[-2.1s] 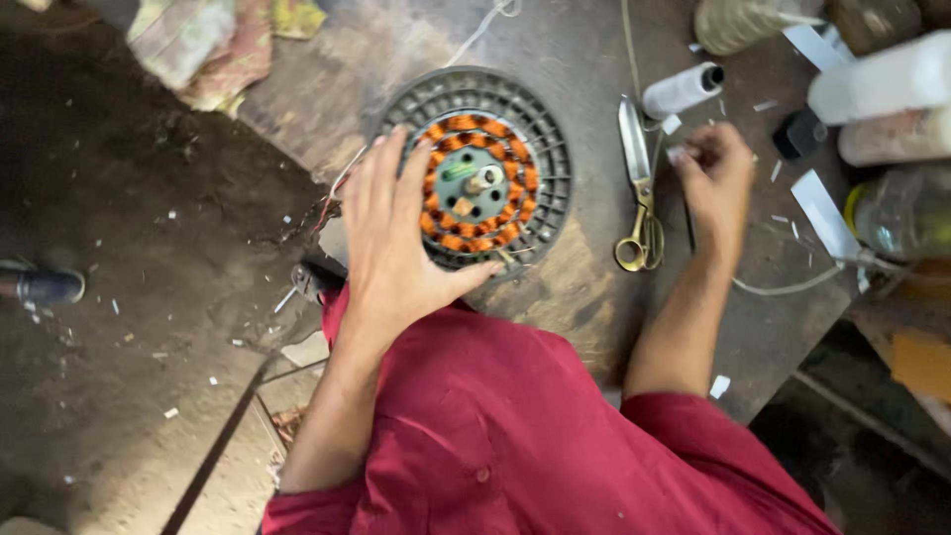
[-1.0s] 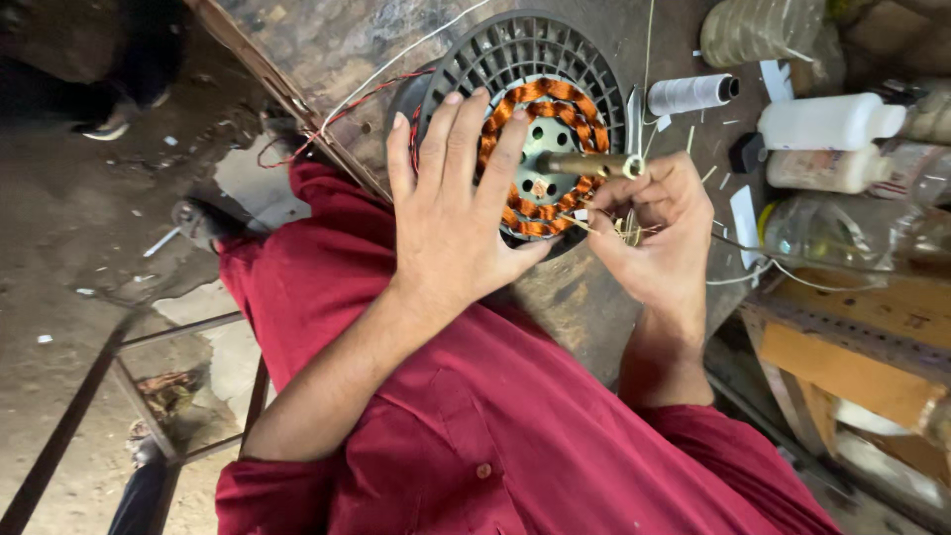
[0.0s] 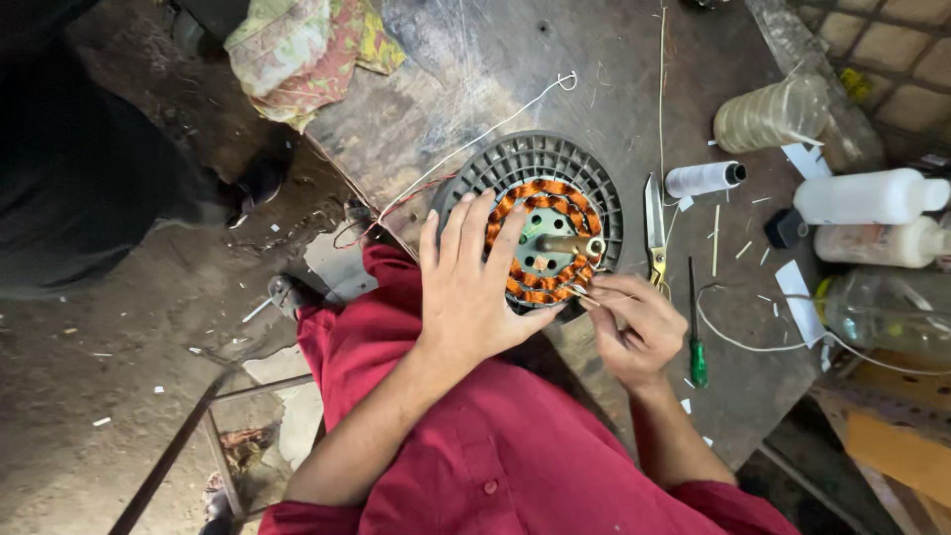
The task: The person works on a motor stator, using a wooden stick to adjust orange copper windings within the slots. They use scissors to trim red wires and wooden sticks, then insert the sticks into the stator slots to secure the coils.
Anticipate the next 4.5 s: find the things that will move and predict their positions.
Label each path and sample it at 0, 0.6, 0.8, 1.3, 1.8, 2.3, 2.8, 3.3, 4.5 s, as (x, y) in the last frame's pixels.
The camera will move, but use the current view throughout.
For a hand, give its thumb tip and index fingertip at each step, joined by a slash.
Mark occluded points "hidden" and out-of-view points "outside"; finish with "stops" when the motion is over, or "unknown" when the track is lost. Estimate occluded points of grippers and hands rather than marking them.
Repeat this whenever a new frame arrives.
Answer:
small white insulation paper piece: (685, 204) (685, 204) (685, 204) (685, 204) (689, 212) (695, 221) (701, 232) (574, 213) (574, 277)
right hand: (589, 297)/(602, 289) (576, 296)/(585, 293) (573, 298)/(584, 290) (646, 286)/(650, 271) (704, 225)/(710, 210) (681, 218)/(693, 210) (705, 244)/(717, 227) (589, 248)/(588, 227) (566, 269)/(575, 221)

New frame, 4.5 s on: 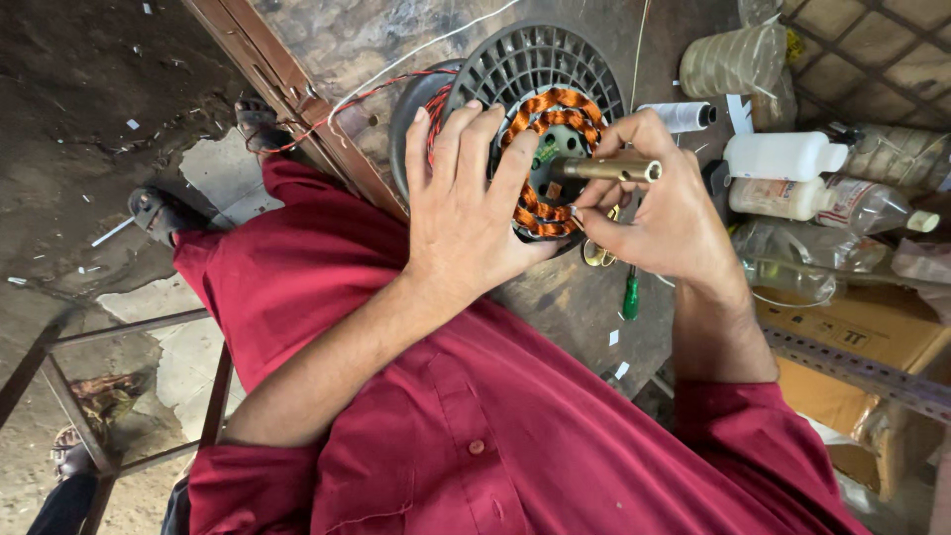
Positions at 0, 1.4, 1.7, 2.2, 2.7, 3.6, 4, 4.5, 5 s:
motor stator with orange copper windings: (554, 163) (525, 149) (516, 147) (546, 137) (550, 133) (572, 132) (562, 130) (550, 128) (542, 119)
small white insulation paper piece: hidden hidden hidden hidden hidden hidden hidden (678, 193) (636, 144)
long white insulation paper strip: (750, 246) (750, 246) (750, 246) (750, 246) (730, 252) (721, 198) stops
left hand: (561, 232)/(531, 129) (539, 225)/(526, 189) (538, 226)/(515, 194) (551, 222)/(528, 187) (556, 221)/(534, 183) (568, 213)/(577, 172) unknown
right hand: (586, 208)/(606, 152) (566, 189)/(552, 82) (721, 177)/(729, 171) (705, 267)/(727, 270) (713, 281)/(734, 286) (704, 280)/(713, 274) (706, 255)/(714, 255) (679, 197)/(683, 200) (630, 168)/(643, 150)

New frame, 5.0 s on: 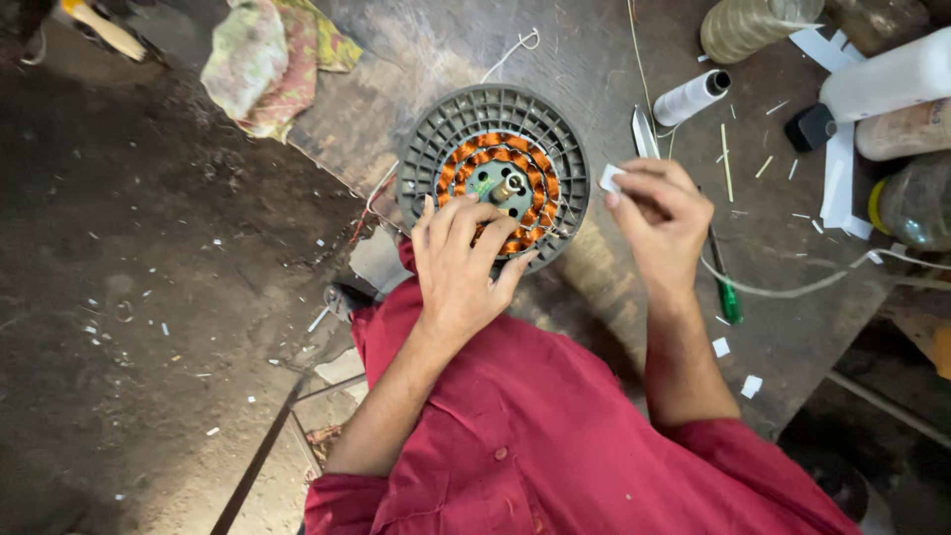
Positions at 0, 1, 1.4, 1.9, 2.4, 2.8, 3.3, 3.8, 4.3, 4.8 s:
motor stator with orange copper windings: (496, 192) (488, 180) (484, 172) (489, 174) (497, 185) (497, 184) (504, 178) (526, 188) (526, 202) (538, 180)
left hand: (530, 257)/(511, 225) (509, 238)/(507, 217) (502, 235)/(507, 216) (510, 239)/(511, 217) (511, 239)/(513, 223) (515, 237)/(513, 221) (532, 245)/(519, 214) (536, 262)/(525, 227) (546, 259)/(547, 231) (569, 218)/(566, 210)
right hand: (612, 199)/(618, 181) (549, 194)/(552, 183) (542, 194)/(543, 168) (543, 205)/(531, 173) (545, 219)/(537, 194) (549, 207)/(535, 189) (555, 200)/(536, 183) (546, 259)/(547, 224) (609, 236)/(598, 227) (692, 223)/(685, 213)

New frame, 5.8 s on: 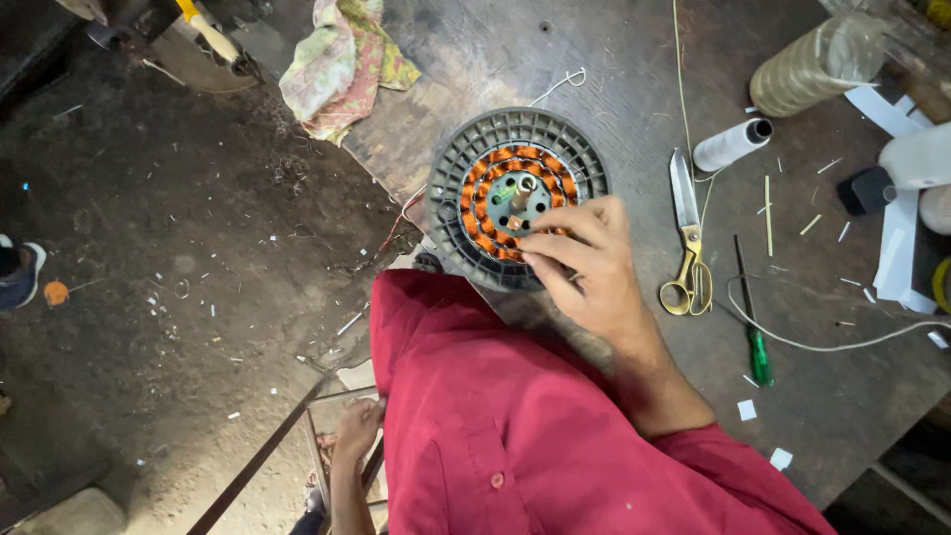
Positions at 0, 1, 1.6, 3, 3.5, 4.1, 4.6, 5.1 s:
white wire with a looped end: (544, 95) (545, 91) (384, 221) hidden (653, 120) (650, 153) (646, 193) (628, 157)
red and black twisted wire: (398, 223) (412, 198) (355, 245) (503, 364) (475, 363) (469, 359) (477, 358) (569, 317)
left hand: (386, 393)/(376, 396) (418, 204)/(401, 189) (280, 295)/(278, 289) (867, 327)/(888, 312) (802, 118)/(794, 94) (720, 132)/(703, 95) (700, 179)/(710, 86) (522, 336)/(532, 323)
right hand: (527, 252)/(524, 241) (609, 263)/(613, 254) (589, 274)/(587, 255) (522, 357)/(508, 359) (498, 360)/(481, 360) (498, 356)/(482, 354) (512, 359)/(492, 356) (590, 330)/(589, 318)

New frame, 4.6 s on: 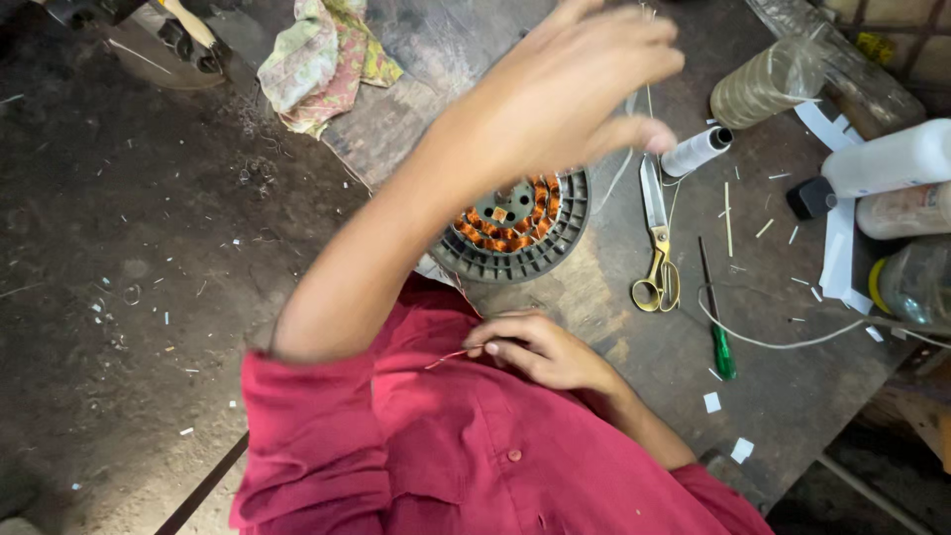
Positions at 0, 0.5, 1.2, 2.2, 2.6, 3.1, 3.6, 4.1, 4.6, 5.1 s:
motor stator with orange copper windings: (505, 205) (505, 205) (520, 189) (522, 190) (523, 181) (497, 186) stops
brass-handled scissors: (658, 236) (658, 236) (658, 236) (658, 236) (658, 236) (658, 236) (658, 236) (658, 236) (655, 235) (547, 325)
white wire with a looped end: (621, 166) (635, 108) stops
red and black twisted wire: (455, 354) (541, 305) (537, 149) (535, 259) (538, 255) (354, 277) (367, 262) (373, 236) (354, 239) (346, 236)
left hand: (671, 152)/(678, 62) (504, 311)/(514, 296) (511, 159)/(512, 140) (515, 150)/(515, 132) (515, 156)/(516, 123) (367, 331)/(401, 291) (365, 278)/(382, 257) (371, 264)/(374, 246) (344, 264)/(342, 250) (336, 259)/(337, 247)
right hand: (491, 347)/(471, 345) (569, 312)/(567, 300) (559, 202)/(519, 176) (570, 214)/(515, 180) (574, 205)/(540, 161) (403, 346)/(378, 302) (406, 325)/(387, 264) (596, 278)/(590, 256) (676, 278)/(682, 259) (651, 348)/(592, 334)

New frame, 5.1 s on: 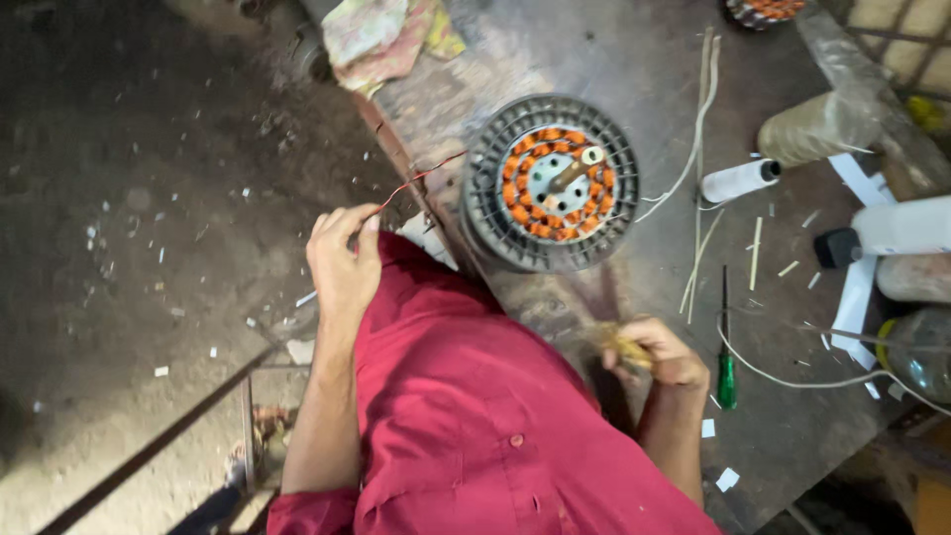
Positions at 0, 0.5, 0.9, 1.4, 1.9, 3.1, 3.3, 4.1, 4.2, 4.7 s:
brass-handled scissors: (609, 324) (384, 276) (357, 275) (405, 263) (390, 268) (366, 244) (182, 325) (238, 344) (249, 339) (309, 314)
red and black twisted wire: (388, 201) (400, 238) (401, 238) (401, 245) (428, 311) (433, 281) (380, 258) (403, 266) stops
left hand: (374, 221)/(376, 210) (388, 252)/(392, 244) (384, 258)/(388, 249) (383, 261)/(384, 250) (420, 324)/(420, 315) (418, 291)/(412, 290) (373, 273)/(368, 272) (389, 283)/(370, 281) (393, 282)/(372, 281) (392, 282)/(379, 275)
right hand: (674, 367)/(613, 343) (509, 281)/(495, 306) (484, 270)/(479, 296) (465, 299)/(484, 306) (436, 302)/(436, 286) (458, 293)/(469, 267) (495, 326)/(495, 296) (477, 370)/(489, 320) (474, 367)/(494, 320) (464, 349)/(490, 309)

